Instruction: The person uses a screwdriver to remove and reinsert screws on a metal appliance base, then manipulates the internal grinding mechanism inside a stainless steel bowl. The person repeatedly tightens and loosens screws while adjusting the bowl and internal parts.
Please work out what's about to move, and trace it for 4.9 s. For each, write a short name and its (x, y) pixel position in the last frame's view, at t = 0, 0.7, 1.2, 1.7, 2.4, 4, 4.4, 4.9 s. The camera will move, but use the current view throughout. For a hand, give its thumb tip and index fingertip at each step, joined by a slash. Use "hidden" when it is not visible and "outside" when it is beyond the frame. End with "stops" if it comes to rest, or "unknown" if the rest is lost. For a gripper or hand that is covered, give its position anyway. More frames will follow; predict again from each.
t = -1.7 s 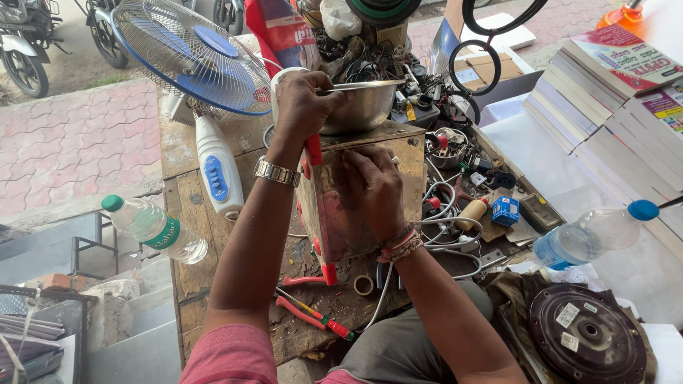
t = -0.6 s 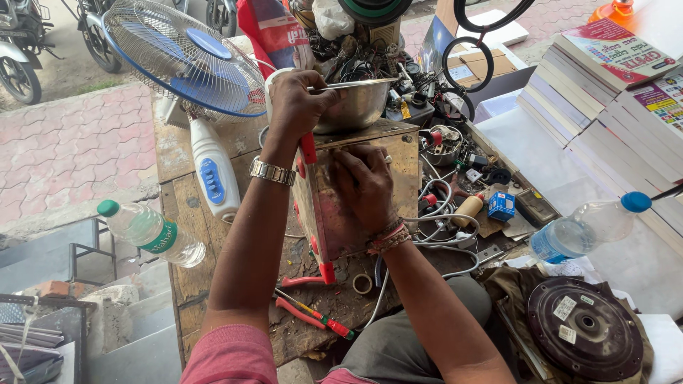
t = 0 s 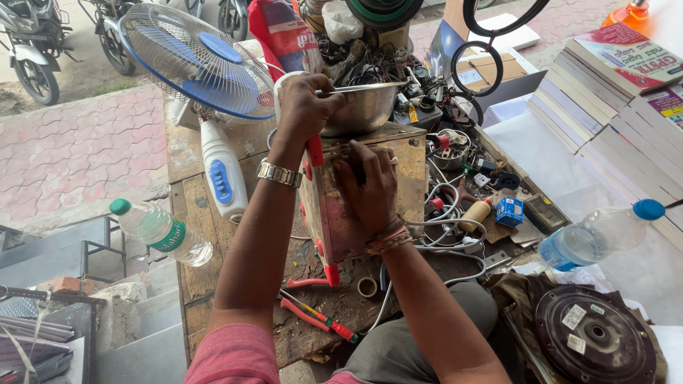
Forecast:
orange-handled screwdriver: hidden hidden (379, 267) (379, 267) (379, 267) (400, 264) (416, 259) (477, 236)
small red, green and yellow screwdriver: (328, 321) (328, 321) (328, 321) (311, 314) (353, 295) (314, 294) stops
left hand: (351, 97)/(335, 99) (340, 97)/(326, 101) (326, 103)/(313, 99) unknown
right hand: (339, 163)/(354, 144) (330, 161)/(337, 150) (331, 265)/(334, 263) (310, 328)/(311, 308) (344, 306)/(352, 288) (394, 278)/(405, 261) (417, 269)/(425, 256) (482, 254)/(523, 246)

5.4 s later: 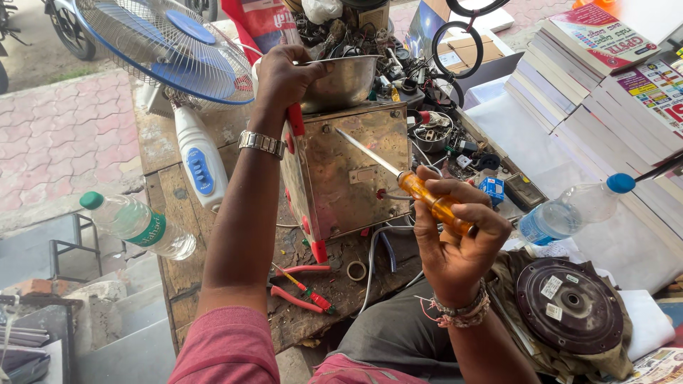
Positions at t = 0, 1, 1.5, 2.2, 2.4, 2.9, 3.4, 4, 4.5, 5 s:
orange-handled screwdriver: (410, 182) (379, 188) (389, 173) (387, 169) (380, 170) (383, 174) (381, 172) (395, 174) (402, 204) (459, 163)
right hand: (416, 209)/(457, 204) (375, 214)/(389, 206) (382, 199)/(413, 177) (375, 196)/(416, 168) (382, 197)/(403, 181) (373, 200)/(407, 179) (386, 201)/(402, 186) (397, 202)/(416, 181) (404, 224)/(407, 195) (466, 188)/(462, 165)

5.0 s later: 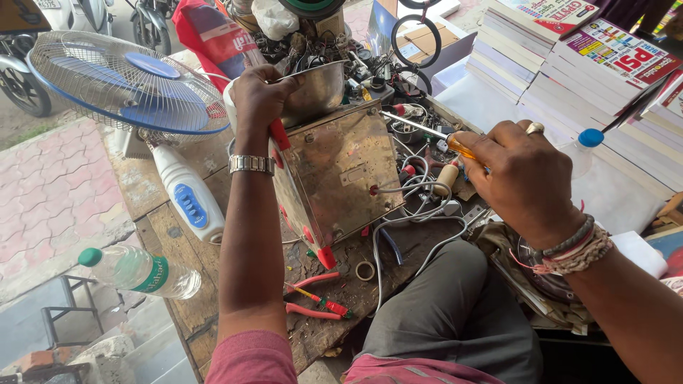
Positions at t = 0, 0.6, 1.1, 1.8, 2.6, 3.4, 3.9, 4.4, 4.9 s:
orange-handled screwdriver: (452, 140) (458, 116) (461, 111) (458, 101) (456, 103) (467, 102) (461, 101) (466, 103) (463, 109)
right hand: (466, 160)/(458, 139) (471, 121)/(472, 110) (469, 123)/(476, 102) (465, 113)/(477, 93) (463, 115)/(476, 97) (487, 114)/(493, 97) (480, 115)/(490, 99) (473, 115)/(491, 107) (467, 111)/(481, 111)

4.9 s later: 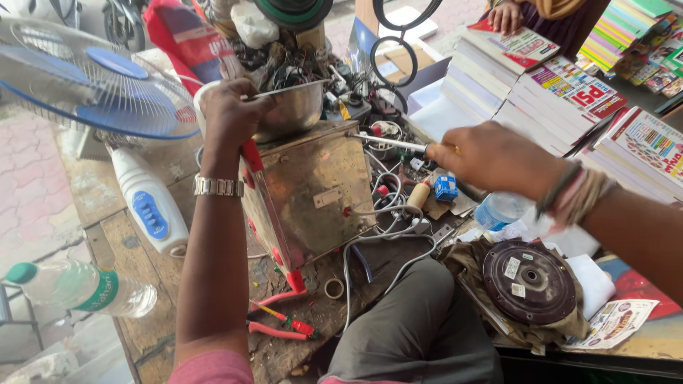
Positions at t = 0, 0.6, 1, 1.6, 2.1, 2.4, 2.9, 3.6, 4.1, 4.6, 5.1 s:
orange-handled screwdriver: (431, 150) (427, 142) (432, 150) (431, 146) (431, 146) (429, 146) (429, 141) (423, 135) (424, 136) (426, 143) (429, 143)
right hand: (434, 153)/(448, 153) (430, 148)/(452, 153) (425, 158)/(441, 155) (435, 158)/(451, 143) (436, 161)/(442, 135) (431, 150)/(451, 166) (427, 147)/(447, 140) (443, 145)/(446, 132) (440, 146)/(448, 136) (441, 148)/(449, 139) (431, 141)/(452, 148)

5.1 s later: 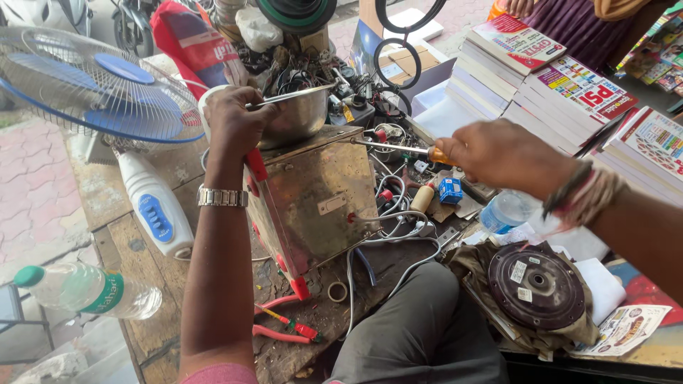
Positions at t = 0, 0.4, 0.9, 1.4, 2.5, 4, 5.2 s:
orange-handled screwdriver: (433, 154) (431, 159) (431, 149) (432, 156) (442, 290) (429, 266) (422, 261)
right hand: (435, 152)/(457, 158) (438, 164)/(445, 157) (433, 153)/(456, 160) (439, 168)/(443, 164) (445, 304)/(451, 284) (427, 282)/(451, 267) (430, 280)/(439, 258)

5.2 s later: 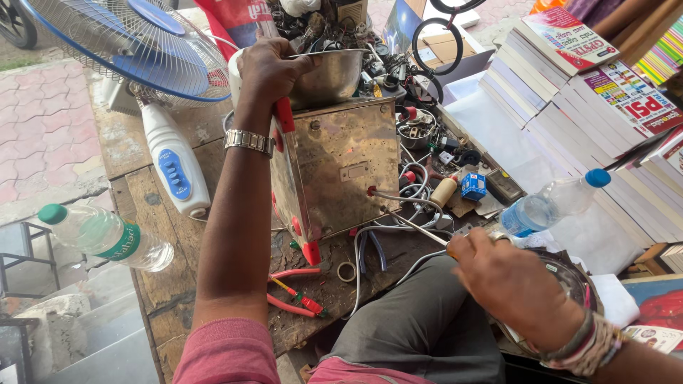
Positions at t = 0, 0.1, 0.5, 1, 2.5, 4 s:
right hand: (455, 266)/(468, 246) (458, 262)/(471, 252) (460, 261)/(475, 250) (456, 260)/(479, 257) (452, 261)/(474, 259) (454, 254)/(476, 253)

